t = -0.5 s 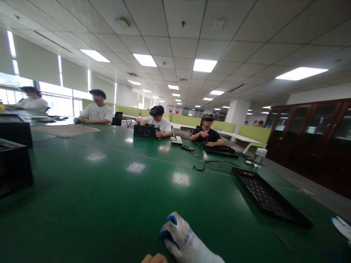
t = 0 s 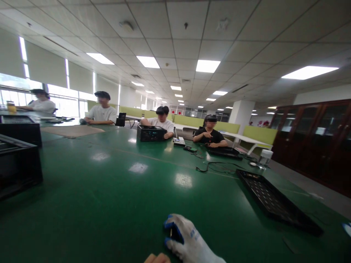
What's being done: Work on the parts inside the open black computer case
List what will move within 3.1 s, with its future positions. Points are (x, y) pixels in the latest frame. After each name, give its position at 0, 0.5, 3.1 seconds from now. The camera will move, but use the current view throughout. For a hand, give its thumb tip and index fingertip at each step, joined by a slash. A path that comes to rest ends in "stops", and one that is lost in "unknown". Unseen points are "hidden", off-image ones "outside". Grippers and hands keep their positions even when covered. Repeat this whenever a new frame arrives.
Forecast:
open black computer case with teal fan: (152, 134) (152, 134) outside
small metal tool: (171, 232) (179, 217) hidden
right hand: (167, 245)/(167, 222) (175, 222)/(174, 207) (112, 230)/(106, 215)

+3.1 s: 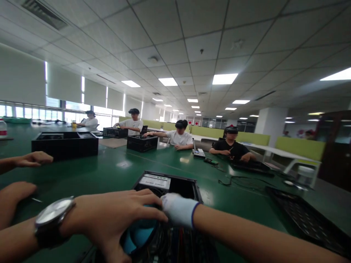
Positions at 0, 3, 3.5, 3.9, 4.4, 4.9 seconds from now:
open black computer case with teal fan: (159, 219) (86, 173) stops
open black computer case with blue fan: (142, 142) (142, 142) (142, 142) (179, 157) (191, 210) (166, 260)

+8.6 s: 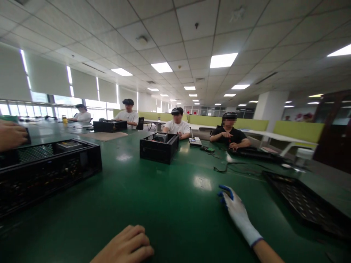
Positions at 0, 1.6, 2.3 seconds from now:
open black computer case: (159, 147) (134, 244) (127, 258)
left hand: (143, 245)/(156, 239) outside outside
right hand: (224, 189)/(222, 187) (216, 198)/(215, 189) (190, 205)/(186, 179)

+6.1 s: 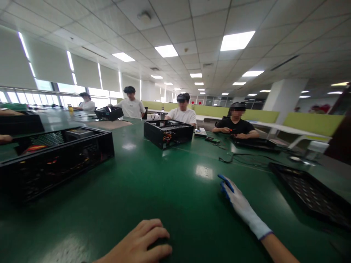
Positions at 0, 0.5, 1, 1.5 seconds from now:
open black computer case with metal drive bays: (168, 133) (164, 151) (164, 163) (163, 221)
left hand: (158, 250)/(172, 246) (155, 139)/(151, 141) (166, 155)/(160, 164) (137, 258)/(162, 226)
right hand: (225, 182)/(223, 177) (224, 182)/(220, 179) (231, 178)/(228, 174) (233, 180)/(233, 177)

